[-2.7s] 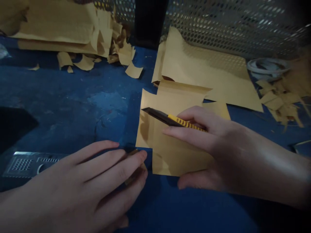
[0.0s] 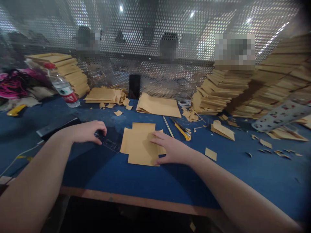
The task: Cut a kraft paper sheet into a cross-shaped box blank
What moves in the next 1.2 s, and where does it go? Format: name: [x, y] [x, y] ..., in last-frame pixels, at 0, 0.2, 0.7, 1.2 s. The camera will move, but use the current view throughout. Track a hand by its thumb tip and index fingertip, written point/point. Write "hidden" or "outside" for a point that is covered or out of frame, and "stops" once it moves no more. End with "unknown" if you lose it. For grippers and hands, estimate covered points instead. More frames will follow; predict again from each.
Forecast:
clear plastic stencil ruler: [110, 142] [110, 140] [148, 140] [144, 137]
yellow pencil with purple dots: [168, 127] [168, 127] [168, 127] [167, 120]
left hand: [102, 139]/[104, 133] [103, 138]/[103, 134] [144, 146]/[145, 139] [148, 139]/[150, 130]
right hand: [153, 154]/[149, 141] [153, 154]/[149, 141] [157, 142]/[155, 132] [166, 133]/[169, 129]

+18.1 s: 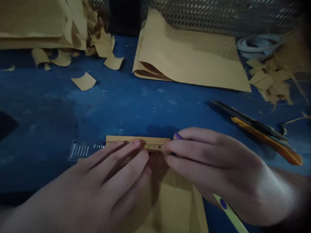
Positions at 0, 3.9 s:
cross-shaped kraft paper blank: [155, 194] [114, 198]
yellow pencil with purple dots: [221, 203] [136, 143]
left hand: [138, 226]/[151, 176] [98, 215]/[113, 166]
right hand: [192, 164]/[189, 183] [110, 130]/[97, 141]

